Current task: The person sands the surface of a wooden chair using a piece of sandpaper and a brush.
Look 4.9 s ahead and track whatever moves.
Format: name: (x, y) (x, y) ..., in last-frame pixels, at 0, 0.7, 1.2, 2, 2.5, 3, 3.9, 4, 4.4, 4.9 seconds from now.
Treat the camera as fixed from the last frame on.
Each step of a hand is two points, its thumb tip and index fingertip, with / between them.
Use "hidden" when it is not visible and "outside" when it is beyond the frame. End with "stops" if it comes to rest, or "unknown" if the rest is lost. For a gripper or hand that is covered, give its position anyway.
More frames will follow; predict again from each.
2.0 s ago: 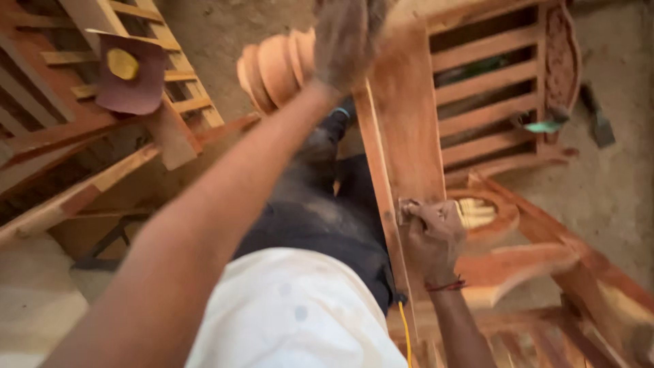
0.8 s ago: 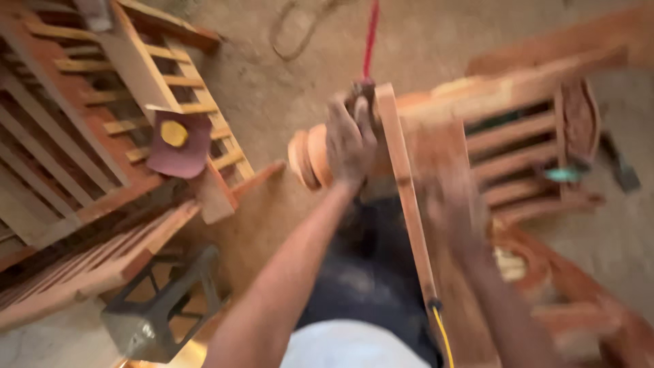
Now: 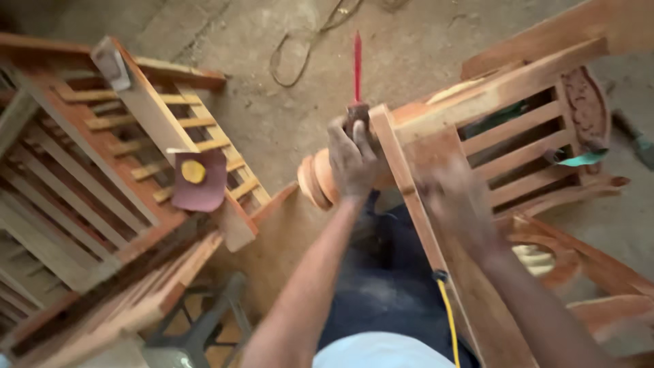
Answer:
red-handled paintbrush: (358, 102) (349, 82) (345, 84) (348, 85) (351, 69) (353, 86) (352, 120) (395, 123) (479, 139) (494, 150)
small folded piece of sandpaper: (423, 185) (405, 123) (410, 155) (413, 130) (416, 114) (419, 118) (482, 172) (498, 169) (512, 184) (515, 201)
left hand: (357, 119)/(347, 116) (350, 112)/(337, 112) (351, 103)/(340, 103) (353, 103)/(341, 102) (355, 101)/(343, 100) (356, 106)/(345, 105) (357, 141)/(341, 130) (388, 153)/(372, 132) (489, 157)/(484, 154) (501, 182)/(494, 175)
right hand: (420, 172)/(414, 168) (404, 132)/(400, 130) (411, 154)/(414, 156) (416, 153)/(420, 149) (422, 121)/(428, 119) (424, 110)/(433, 113) (495, 184)/(499, 166) (521, 178)/(516, 161) (543, 186)/(531, 178) (535, 209)/(527, 196)

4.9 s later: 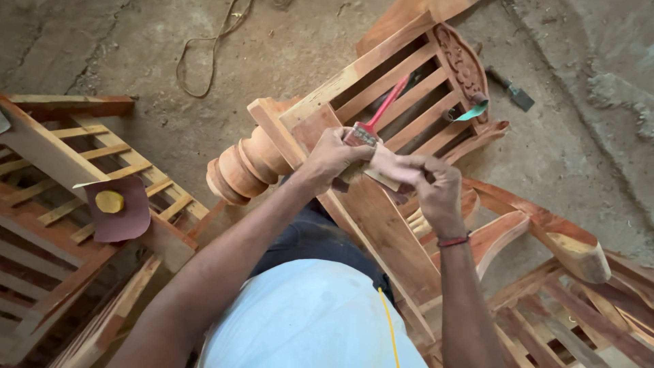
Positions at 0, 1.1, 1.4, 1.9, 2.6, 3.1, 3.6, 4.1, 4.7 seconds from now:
red-handled paintbrush: (366, 130) (252, 114) (256, 121) (260, 119) (265, 120) (258, 117) (257, 113) (252, 105) (247, 98)
small folded piece of sandpaper: (392, 168) (339, 129) (336, 141) (320, 118) (350, 176) (309, 134) (304, 121) (325, 142) (323, 104)
left hand: (376, 153)/(372, 150) (269, 123)/(267, 123) (260, 119)/(252, 116) (269, 118)/(256, 112) (269, 126)/(254, 113) (269, 125)/(254, 115) (265, 119)/(252, 108) (259, 110)/(249, 99) (259, 107)/(245, 95)
right hand: (408, 171)/(399, 161) (351, 145)/(336, 129) (335, 166)/(326, 144) (339, 169)/(322, 136) (355, 190)/(332, 165) (330, 168)/(309, 143) (319, 158)/(301, 134) (328, 164)/(315, 138) (325, 148)/(319, 120)

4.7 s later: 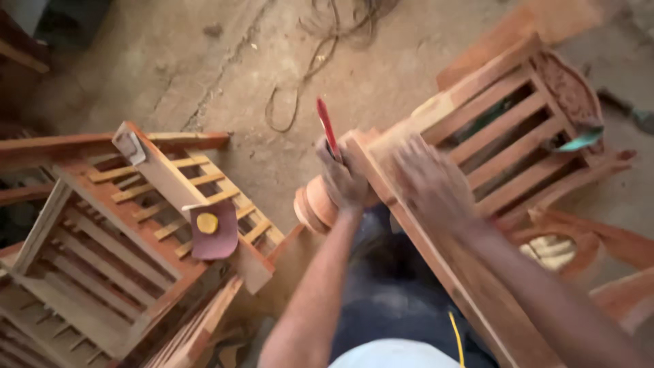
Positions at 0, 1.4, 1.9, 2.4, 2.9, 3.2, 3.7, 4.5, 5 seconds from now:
red-handled paintbrush: (332, 143) (333, 144) (328, 140) (332, 141) (336, 140) (334, 141) (322, 134) (360, 148) (379, 158)
small folded piece of sandpaper: (408, 145) (413, 135) (417, 139) (428, 184) (427, 202) (385, 148) (397, 173) (403, 143) (422, 146)
left hand: (343, 151)/(331, 141) (345, 148)/(333, 140) (344, 149)/(332, 140) (343, 145)/(334, 136) (345, 147)/(333, 136) (342, 144)/(329, 133) (334, 144)/(322, 131) (374, 161)/(364, 152) (400, 173)/(382, 150)
right hand: (410, 189)/(404, 161) (407, 170)/(405, 140) (414, 176)/(411, 149) (427, 208)/(421, 174) (424, 221)/(411, 190) (396, 176)/(379, 151) (411, 203)/(392, 181) (413, 178)/(397, 156) (430, 183)/(418, 156)

